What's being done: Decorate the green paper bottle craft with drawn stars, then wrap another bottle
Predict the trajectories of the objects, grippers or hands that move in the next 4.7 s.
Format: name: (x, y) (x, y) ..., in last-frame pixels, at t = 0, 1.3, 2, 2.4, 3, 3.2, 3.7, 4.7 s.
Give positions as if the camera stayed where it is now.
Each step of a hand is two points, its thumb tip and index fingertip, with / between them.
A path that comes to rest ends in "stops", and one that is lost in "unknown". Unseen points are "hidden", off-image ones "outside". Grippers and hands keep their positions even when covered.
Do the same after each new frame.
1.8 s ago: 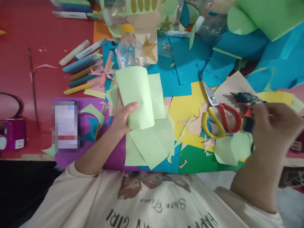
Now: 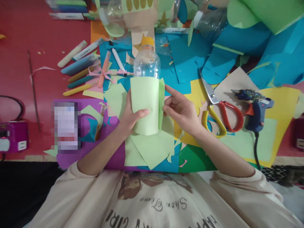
clear plastic bottle with orange cap and light green paper wrap: (146, 92) (155, 92) (155, 92) (147, 89) (147, 77) (153, 94) stops
left hand: (150, 110)/(138, 89) (155, 96)/(157, 89) (154, 93)/(156, 91) (144, 87)/(153, 92) (116, 80)/(121, 67) (111, 90)/(104, 64) (128, 83)/(137, 80) (149, 108)/(147, 86)
right hand: (161, 107)/(158, 84) (162, 114)/(160, 82) (160, 119)/(159, 90) (163, 134)/(149, 114) (174, 105)/(173, 89) (180, 102)/(176, 87) (185, 96)/(186, 75) (187, 93)/(183, 78)

